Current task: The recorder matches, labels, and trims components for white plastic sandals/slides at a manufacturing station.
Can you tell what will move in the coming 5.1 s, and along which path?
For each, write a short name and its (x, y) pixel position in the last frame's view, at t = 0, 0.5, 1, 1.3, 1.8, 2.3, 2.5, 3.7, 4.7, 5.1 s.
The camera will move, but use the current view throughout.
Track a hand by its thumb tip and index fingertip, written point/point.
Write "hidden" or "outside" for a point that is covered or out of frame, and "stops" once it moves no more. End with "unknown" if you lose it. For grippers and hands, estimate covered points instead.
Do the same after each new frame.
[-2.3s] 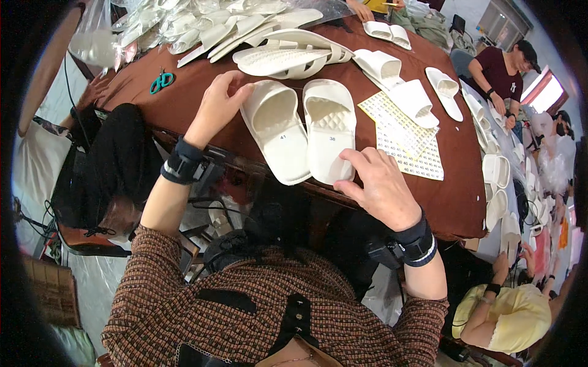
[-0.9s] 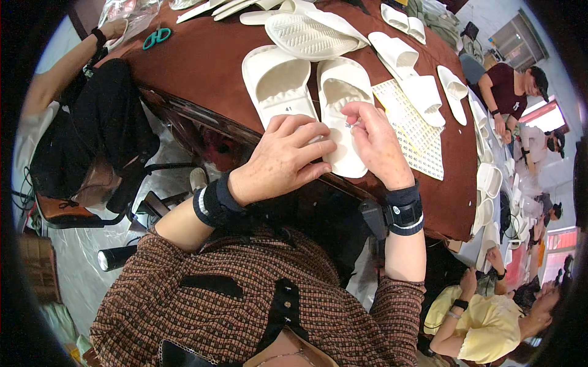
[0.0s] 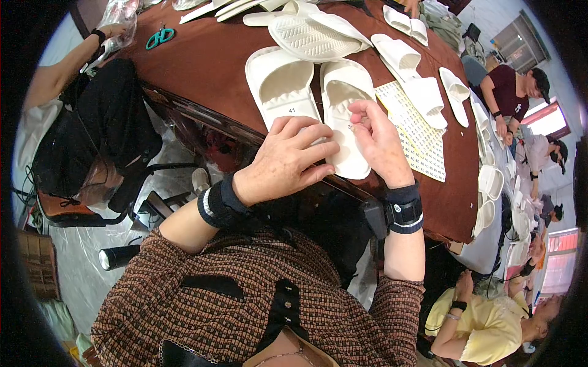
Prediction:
left hand: (325, 171)/(336, 149) (325, 168)/(336, 147) (312, 163)/(324, 145) (315, 162)/(321, 142) (317, 163)/(321, 142) (314, 161)/(323, 143) (314, 160)/(322, 142) (326, 167)/(336, 148) stops
right hand: (359, 126)/(354, 107) (354, 118)/(351, 106) (344, 120)/(339, 106) (338, 120)/(337, 105) (334, 121)/(338, 108) (338, 120)/(337, 108) (337, 119)/(336, 107) (356, 124)/(354, 108) (364, 122)/(363, 106) (361, 129)/(358, 109)

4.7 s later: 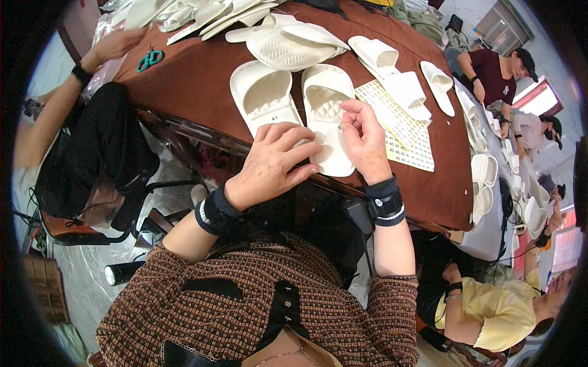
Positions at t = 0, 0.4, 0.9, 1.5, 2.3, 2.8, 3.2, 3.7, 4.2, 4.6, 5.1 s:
left hand: (312, 170)/(318, 148) (312, 170)/(319, 148) (312, 169)/(319, 147) (312, 169)/(319, 147) (322, 147)/(332, 134) (330, 133)/(333, 123) (331, 131)/(331, 126) (327, 128)/(328, 124) (327, 129)/(328, 124) (326, 129)/(327, 125) (330, 129)/(334, 125)
right hand: (347, 122)/(343, 107) (344, 129)/(339, 110) (341, 127)/(339, 108) (351, 124)/(346, 110) (344, 133)/(340, 115) (341, 125)/(343, 114) (344, 122)/(342, 113) (346, 122)/(343, 112) (340, 129)/(339, 113) (344, 130)/(340, 112) (343, 134)/(340, 114)

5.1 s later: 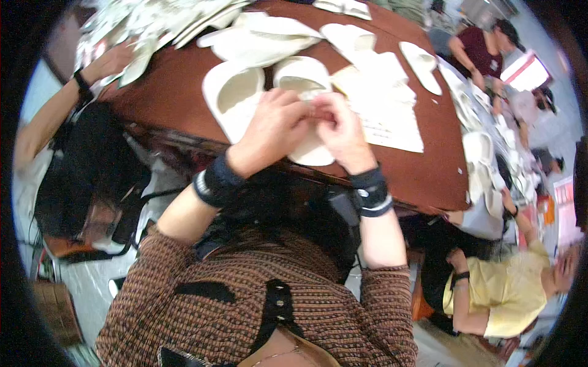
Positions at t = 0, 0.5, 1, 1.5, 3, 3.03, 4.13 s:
small size 38 sticker: (305, 113) (301, 109) (312, 114) (322, 121) hidden hidden hidden
left hand: (302, 119)/(305, 114) (293, 118)/(298, 112) (296, 121)/(305, 112) (299, 122)/(305, 116) (299, 128)/(303, 122) (299, 130)/(303, 124) (210, 99)/(212, 79)
right hand: (318, 122)/(311, 102) (313, 115)/(307, 100) (327, 121)/(317, 108) (329, 128)/(324, 114) (330, 139)/(320, 127) (329, 141)/(318, 130) (257, 60)/(246, 60)

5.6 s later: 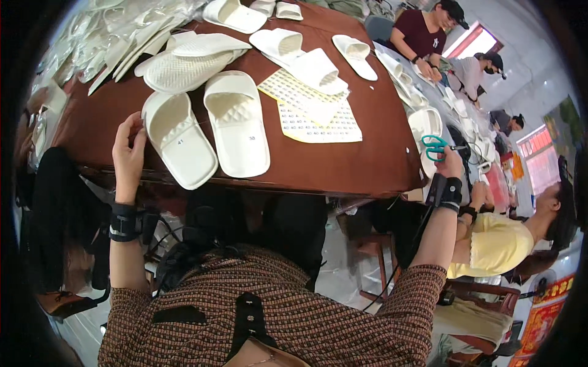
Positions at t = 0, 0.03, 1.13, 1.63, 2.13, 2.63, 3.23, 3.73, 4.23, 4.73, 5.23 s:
white slide sandal, size 41: (178, 139) (178, 139) (178, 139) (174, 141) (192, 151) (215, 174) (367, 87) hidden hidden hidden hidden
white slide sandal, size 38: (236, 124) (236, 124) (236, 124) (236, 124) (236, 124) (235, 109) (343, 48) hidden hidden hidden hidden
teal-handled scissors: (439, 148) (441, 150) (472, 192) stops
white slide sandal with textured sole: (181, 72) (181, 72) (181, 72) (181, 72) (181, 72) (181, 72) (181, 72) (187, 90) (217, 80) (206, 89) (196, 97)
white slide sandal, size 45: (209, 44) (209, 44) (209, 44) (209, 44) (209, 44) (209, 44) (209, 44) (209, 44) (258, 96) (219, 123) (252, 142)
white slide sandal, size 45: hidden hidden hidden hidden hidden hidden hidden hidden (271, 50) (256, 63) (270, 75)
left hand: (136, 132)/(134, 116) (138, 131)/(136, 116) (140, 130)/(137, 117) (158, 133)/(144, 104) (176, 145)/(161, 110) (151, 135)/(150, 110) (147, 113)/(144, 97) (182, 92)/(188, 79) (197, 131)/(213, 97) (211, 181)/(231, 158) (205, 185)/(206, 155)
right hand: (435, 146)/(434, 147) (436, 153)/(437, 152) (442, 140)/(443, 134) (260, 135)/(250, 113) (213, 126)/(205, 116) (234, 141)/(238, 141) (385, 76)/(384, 72) (357, 97)/(354, 87) (269, 87)/(276, 75) (277, 71)/(262, 71) (279, 101)/(274, 87)

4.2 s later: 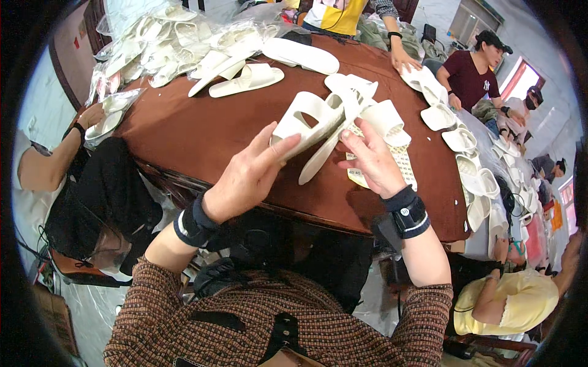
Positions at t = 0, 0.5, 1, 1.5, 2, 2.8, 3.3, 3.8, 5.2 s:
white slide sandal with textured sole: (306, 121) (293, 126) (281, 131) (273, 135) (285, 104) (287, 109) stops
white slide sandal, size 45: (333, 138) (295, 158) (320, 179) (322, 197) (328, 198) (286, 176) (289, 178) (307, 190) (304, 173)
white slide sandal, size 45: (349, 96) (338, 109) (346, 120) (333, 118) (338, 123) (250, 113) (237, 118) (230, 129) (253, 149)
left hand: (275, 161)/(296, 134) (282, 209)/(306, 193) (276, 211)/(284, 185) (278, 174)/(285, 157) (282, 132)/(281, 120) (241, 138)/(251, 131) (204, 130)/(235, 125) (199, 129)/(217, 122) (281, 214)/(289, 186)
right hand: (346, 133)/(351, 120) (355, 118)/(340, 116) (352, 146)/(348, 132) (350, 157)/(340, 138) (354, 156)/(345, 138) (340, 166)/(322, 159) (332, 195)/(320, 182) (380, 188)/(375, 174) (324, 97)/(324, 89)

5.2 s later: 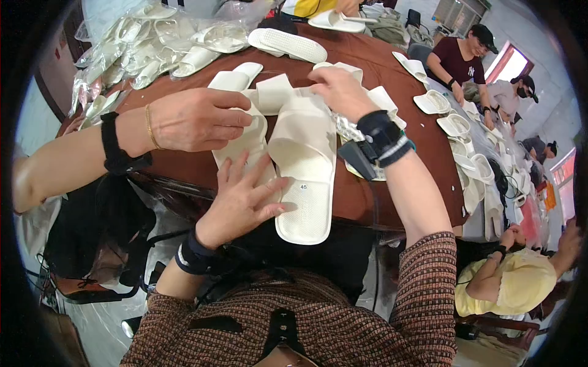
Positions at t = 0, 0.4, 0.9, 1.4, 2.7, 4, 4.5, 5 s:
teal-handled scissors: hidden (388, 145) (400, 150) (361, 89) hidden hidden (84, 128) (84, 128)
left hand: (279, 211)/(285, 181) (278, 207)/(279, 179) (283, 208)/(283, 180) (285, 207)/(284, 177) (292, 212)/(292, 192) (296, 214)/(292, 198) (296, 215)/(295, 196) (296, 214)/(296, 193)
right hand: (315, 87)/(315, 78) (397, 138)/(390, 131) (412, 153)/(412, 145) (384, 94)/(373, 89) (305, 156)/(298, 147) (315, 177)/(307, 164) (314, 181)/(303, 166) (313, 175)/(305, 162)

